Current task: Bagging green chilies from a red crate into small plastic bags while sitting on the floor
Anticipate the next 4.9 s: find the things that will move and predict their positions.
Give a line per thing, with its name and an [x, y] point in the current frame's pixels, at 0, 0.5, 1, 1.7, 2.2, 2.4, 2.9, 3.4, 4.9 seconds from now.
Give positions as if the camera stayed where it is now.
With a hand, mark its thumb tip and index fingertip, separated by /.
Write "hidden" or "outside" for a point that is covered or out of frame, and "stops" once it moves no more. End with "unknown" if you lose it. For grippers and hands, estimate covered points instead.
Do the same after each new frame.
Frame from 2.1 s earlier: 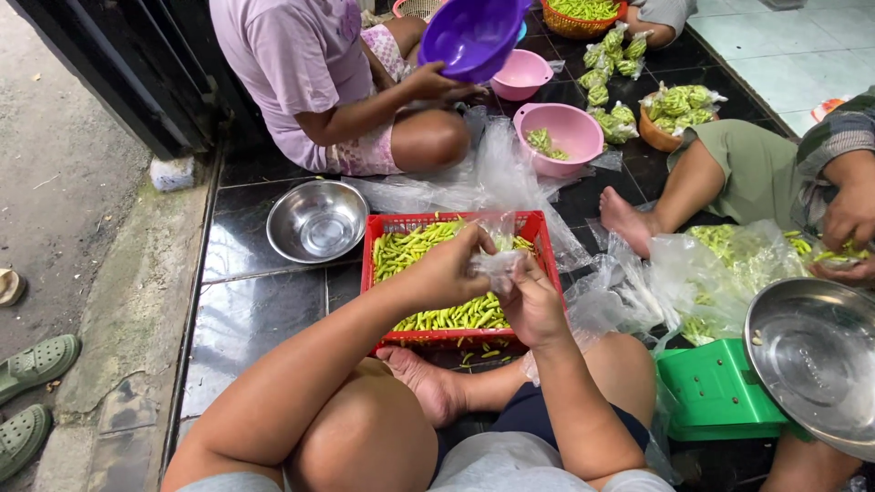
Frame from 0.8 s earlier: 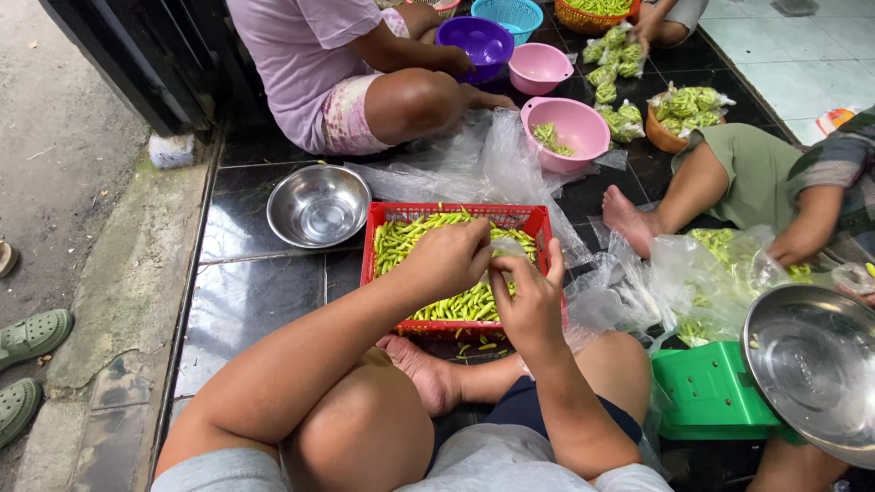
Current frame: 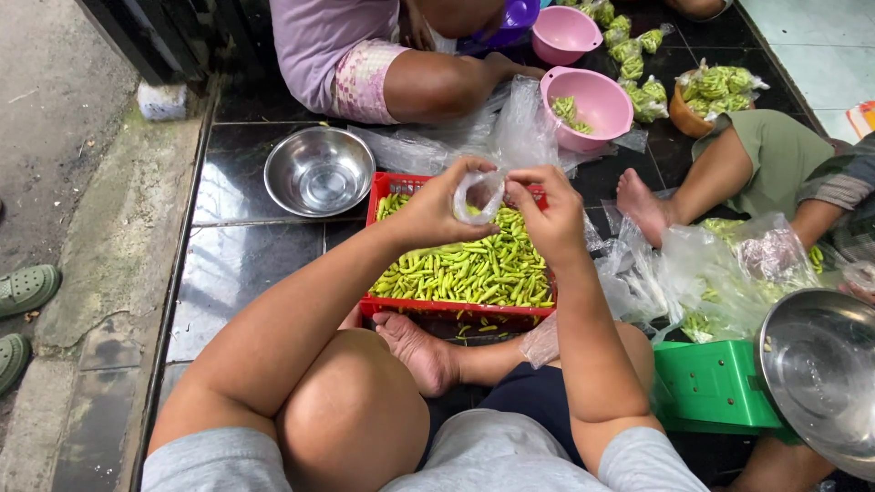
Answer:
small clear plastic bag: [479, 197] [444, 215] [443, 225] [448, 212] [450, 208] [450, 205] [437, 199] [437, 206] [441, 208]
handful of green chilies: hidden hidden [488, 205] [455, 204] [455, 205] [453, 206] hidden hidden hidden
left hand: [498, 238]/[496, 169] [463, 241]/[451, 194] [455, 249]/[445, 208] [467, 236]/[448, 197] [470, 228]/[448, 192] [474, 222]/[449, 188] [460, 212]/[431, 180] [459, 218]/[434, 187] [462, 223]/[440, 188]
right hand: [503, 193]/[504, 181] [463, 257]/[465, 230] [478, 220]/[474, 204] [463, 213]/[446, 193] [459, 191]/[442, 184] [465, 204]/[459, 195] [484, 201]/[474, 188] [472, 235]/[479, 226] [470, 223]/[471, 204]

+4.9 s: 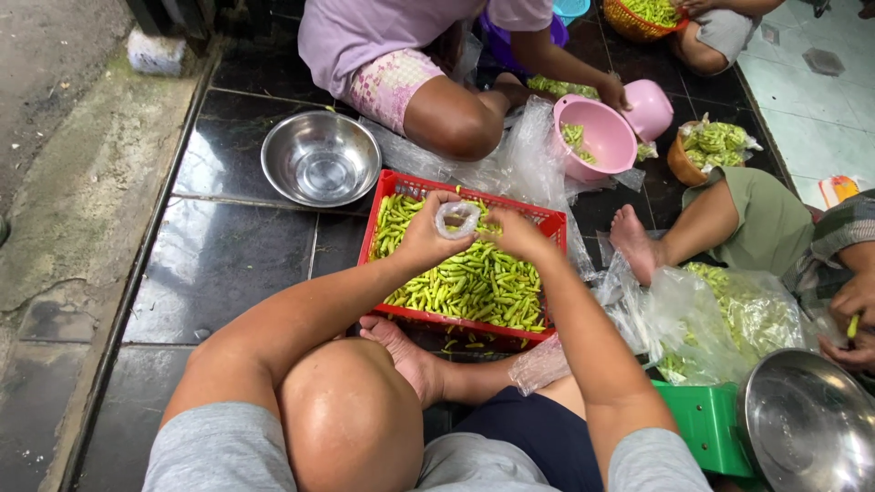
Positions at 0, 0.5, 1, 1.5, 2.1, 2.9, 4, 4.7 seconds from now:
small clear plastic bag: [457, 220] [457, 221] [460, 230] [455, 225] [457, 223] [459, 228] [442, 247] [465, 242]
handful of green chilies: hidden hidden [513, 210] [473, 223] [469, 219] hidden hidden hidden
left hand: [477, 239]/[458, 198] [476, 239]/[458, 200] [476, 251]/[460, 212] [476, 244]/[458, 207] [475, 243]/[454, 197] [478, 249]/[467, 201] [445, 226]/[451, 217] [458, 224]/[450, 220]
right hand: [479, 238]/[482, 219] [465, 282]/[461, 253] [500, 230]/[496, 217] [481, 234]/[466, 228] [477, 227]/[460, 202] [471, 239]/[473, 229] [452, 244]/[452, 235] [478, 219]/[479, 205]

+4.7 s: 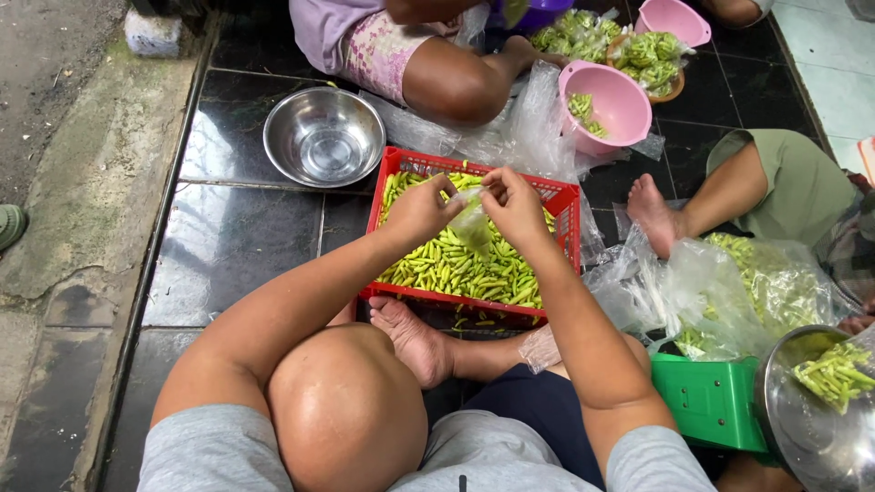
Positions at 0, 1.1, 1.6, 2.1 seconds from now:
small clear plastic bag: [470, 221] [460, 233] [459, 225] [453, 224]
handful of green chilies: hidden hidden [513, 211] [462, 211]
left hand: [462, 203]/[454, 199] [458, 221]/[451, 216] [453, 209]/[448, 210] [445, 204]/[442, 209]
right hand: [483, 197]/[484, 182] [474, 272]/[478, 244] [500, 228]/[497, 209] [470, 223]/[458, 187]

